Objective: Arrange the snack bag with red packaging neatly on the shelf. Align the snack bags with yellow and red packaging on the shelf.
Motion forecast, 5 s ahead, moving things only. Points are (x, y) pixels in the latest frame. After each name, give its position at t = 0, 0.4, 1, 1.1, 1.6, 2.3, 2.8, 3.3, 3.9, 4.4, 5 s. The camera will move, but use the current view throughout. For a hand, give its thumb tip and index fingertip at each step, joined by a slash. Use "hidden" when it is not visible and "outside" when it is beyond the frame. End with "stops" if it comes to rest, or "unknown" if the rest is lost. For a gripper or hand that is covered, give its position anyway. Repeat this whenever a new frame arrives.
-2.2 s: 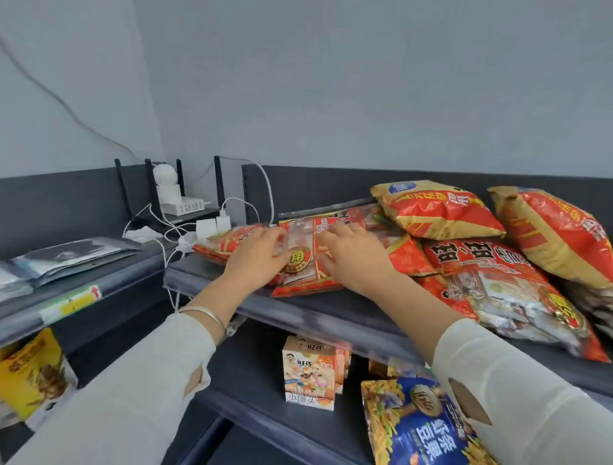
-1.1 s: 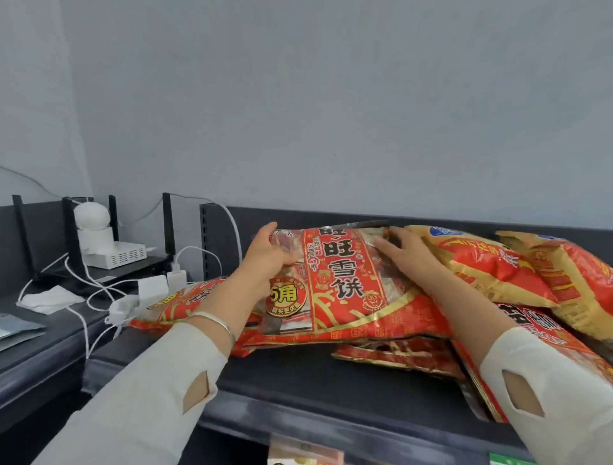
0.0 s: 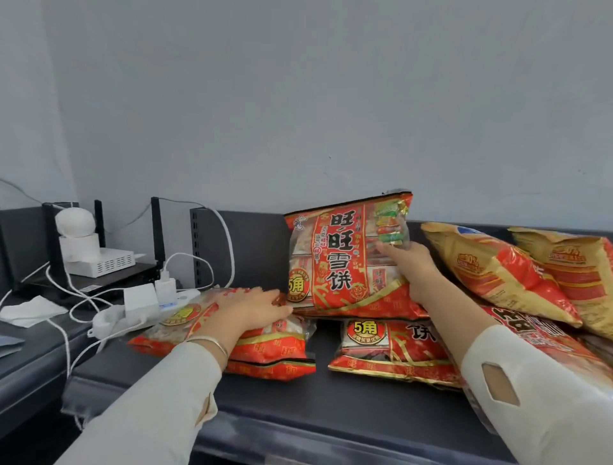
red snow rice cracker bag: (352, 257) (341, 223) (285, 257) (290, 261) (327, 266) (326, 221) stops
red snow rice cracker bag: (244, 340) (243, 357) (257, 357) (257, 357) (257, 357) (252, 336) (303, 312) (315, 287) (302, 291) (308, 293) (308, 293)
gold and red potato chip bag: (500, 271) (500, 271) (500, 271) (500, 271) (500, 271) (500, 271) (500, 271) (500, 271) (500, 271) (500, 271) (584, 274)
gold and red potato chip bag: (570, 273) (570, 273) (570, 273) (570, 273) (570, 273) (570, 273) (570, 273) (570, 273) (570, 273) (570, 273) outside
left hand: (292, 305)/(281, 289) (284, 326)/(282, 322) (270, 282)/(250, 254) (267, 283)/(249, 253) (291, 291)/(280, 262) (244, 288)/(230, 278) (261, 281)/(255, 273) (320, 316)/(301, 254) (364, 276)/(360, 252) (555, 284)/(552, 267) (587, 260)/(478, 255)
right hand: (373, 247)/(380, 248) (364, 223)/(372, 212) (313, 272)/(312, 252) (316, 278)/(317, 260) (365, 283)/(382, 267) (272, 309)/(291, 272) (328, 280)/(365, 256) (344, 272)/(375, 253) (373, 265)/(382, 240) (605, 293)/(580, 276) outside

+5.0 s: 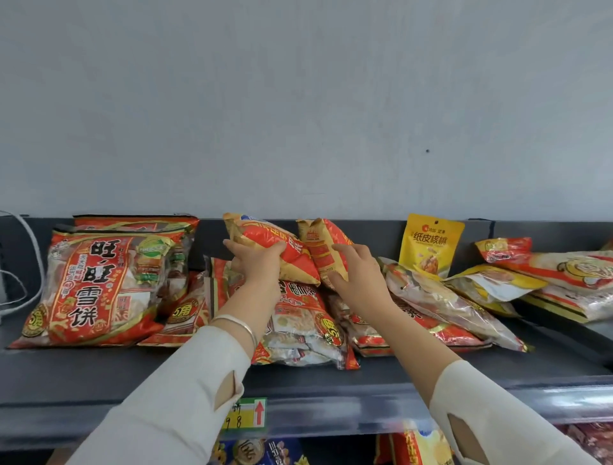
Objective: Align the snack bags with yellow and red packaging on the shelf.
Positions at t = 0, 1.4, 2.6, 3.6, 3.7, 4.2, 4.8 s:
gold and red potato chip bag: (273, 249) (497, 218) (541, 218) (563, 216) stops
gold and red potato chip bag: (328, 249) (572, 219) (612, 226) (612, 216) (608, 217) outside outside
left hand: (283, 239)/(224, 242) (514, 193)/(473, 178) (550, 201)/(503, 196) (569, 227)/(537, 199) (564, 231)/(532, 209) (531, 253)/(515, 254) (550, 253)/(524, 257)
right hand: (330, 268)/(332, 242) (576, 200)/(602, 194) (609, 216)/outside outside outside (584, 251)/(581, 258) (573, 254)/(558, 249)

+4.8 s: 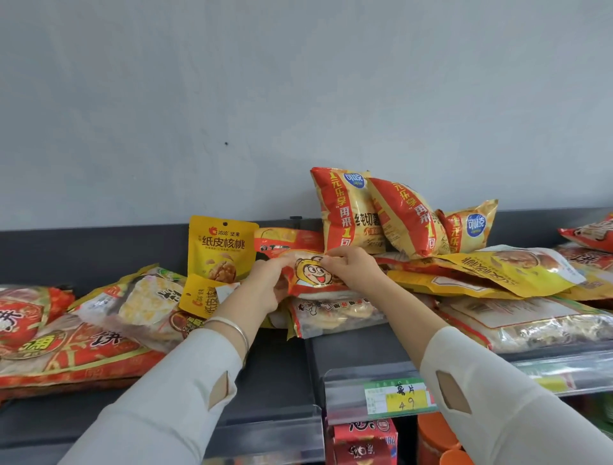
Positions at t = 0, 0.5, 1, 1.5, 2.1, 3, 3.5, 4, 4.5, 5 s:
red mini bun pouch with bee cartoon: (305, 268) (241, 234) (384, 160) (581, 173) (538, 195) (538, 206) (557, 189) stops
red mini bun pouch with bee cartoon: (594, 283) (594, 283) (594, 283) (594, 283) (594, 283) (594, 283) outside (585, 243) (570, 223) (561, 219)
yellow walnut pouch: (512, 268) (512, 268) (512, 268) (512, 268) (512, 268) (512, 268) (512, 268) (512, 268) (469, 240) (436, 262)
left hand: (299, 257)/(291, 260) (263, 243)/(248, 224) (352, 165)/(353, 160) (533, 194)/(511, 175) (534, 240)/(515, 225) (522, 248)/(513, 245) outside/(580, 276) (573, 221)/(574, 220) (540, 226)/(520, 197) (545, 265)/(519, 251)
right hand: (320, 256)/(326, 250) (267, 241)/(288, 230) (394, 190)/(403, 180) (555, 190)/(568, 183) (534, 224)/(534, 215) (538, 237)/(523, 224) (578, 257)/(558, 256) (576, 271)/(552, 246) (564, 212)/(555, 217) (547, 231)/(543, 212)

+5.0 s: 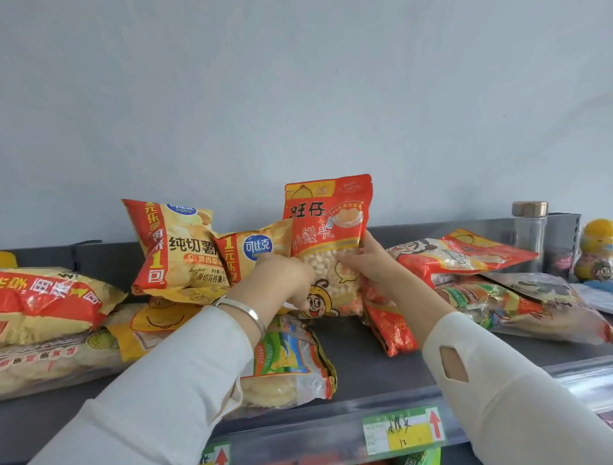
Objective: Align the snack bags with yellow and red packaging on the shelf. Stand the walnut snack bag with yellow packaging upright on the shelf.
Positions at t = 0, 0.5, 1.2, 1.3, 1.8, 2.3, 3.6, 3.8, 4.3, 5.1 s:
red mini bun pouch with bee cartoon: (326, 244) (328, 254) (328, 214) stops
red mini bun pouch with boy cartoon: (455, 257) (455, 257) (478, 255) (465, 254) (458, 255) (450, 207) (339, 253) (334, 254) (347, 262) (360, 293)
yellow walnut pouch: (206, 295) (231, 302) stops
left hand: (310, 299)/(298, 280) (328, 300)/(315, 241) (425, 275)/(412, 235) (430, 266)/(404, 237) (442, 254)/(393, 245) (424, 221)/(357, 215) (342, 284)/(317, 261) (340, 280)/(304, 260) (359, 292)/(316, 269) (346, 291)/(315, 272)
right hand: (333, 256)/(338, 233) (355, 253)/(352, 246) (430, 250)/(435, 234) (429, 259)/(429, 248) (463, 263)/(456, 268) (470, 228)/(467, 250) (356, 267)/(364, 256) (349, 271)/(356, 259) (375, 264)/(372, 244) (381, 264)/(386, 241)

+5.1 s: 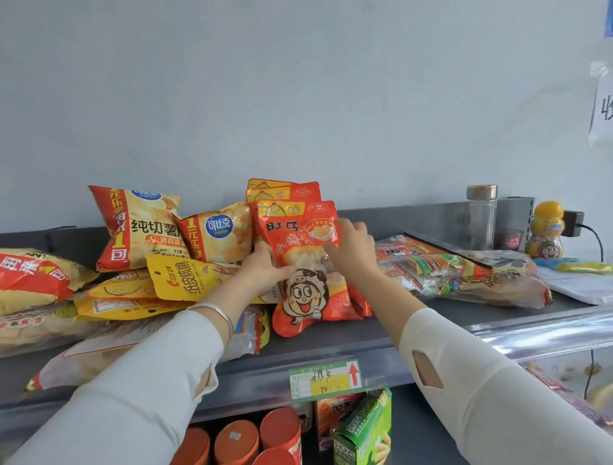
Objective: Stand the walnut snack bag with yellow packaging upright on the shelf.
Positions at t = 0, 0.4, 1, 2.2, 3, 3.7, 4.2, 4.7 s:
large clear bag of round rice crackers: (134, 347) (134, 347) (134, 347) (134, 347) (174, 337) (188, 266) (216, 237) (203, 265)
yellow walnut pouch: (199, 280) (199, 280) (194, 287) (189, 276) (234, 287) stops
left hand: (295, 265)/(271, 250) (231, 254)/(230, 253) (184, 274)/(174, 247) (132, 269)/(147, 263) (115, 318)/(148, 304) (62, 238)/(117, 259) (168, 255)/(169, 245) (146, 269)/(139, 268)
right hand: (328, 242)/(336, 221) (261, 249)/(255, 244) (201, 279)/(206, 268) (137, 287)/(144, 278) (132, 355)/(144, 329) (166, 208)/(181, 201) (288, 190)/(281, 210) (222, 240)/(250, 246)

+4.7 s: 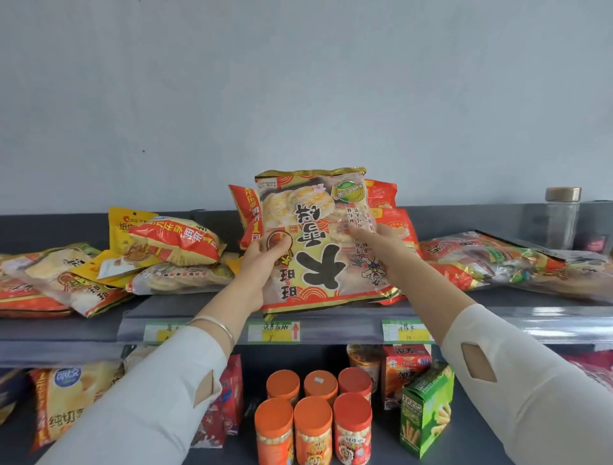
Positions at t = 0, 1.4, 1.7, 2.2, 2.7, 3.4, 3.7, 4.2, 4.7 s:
large clear bag of round rice crackers: (321, 240) (19, 232) (18, 250) (26, 252) outside stops
yellow walnut pouch: (99, 273) (99, 273) (99, 273) (99, 273) (99, 273) (137, 283) (125, 264) (92, 260) (84, 245)
yellow walnut pouch: (129, 264) (129, 264) (129, 264) (129, 264) (129, 264) (135, 257) (115, 238) (86, 240) (89, 216)
left hand: (294, 237)/(280, 238) (1, 244)/outside (13, 245)/outside (7, 247)/outside (51, 238)/(64, 228) (114, 261)/(123, 243) (96, 244)/(108, 232) (61, 224)/(54, 225) (63, 227)/(72, 236)
right hand: (343, 222)/(355, 228) (64, 232)/(84, 235) (52, 244)/(80, 232) (57, 256)/(71, 242) (106, 246)/(106, 242) (153, 270)/(152, 249) (151, 238)/(144, 236) (117, 252)/(118, 238) (131, 223)/(121, 214)

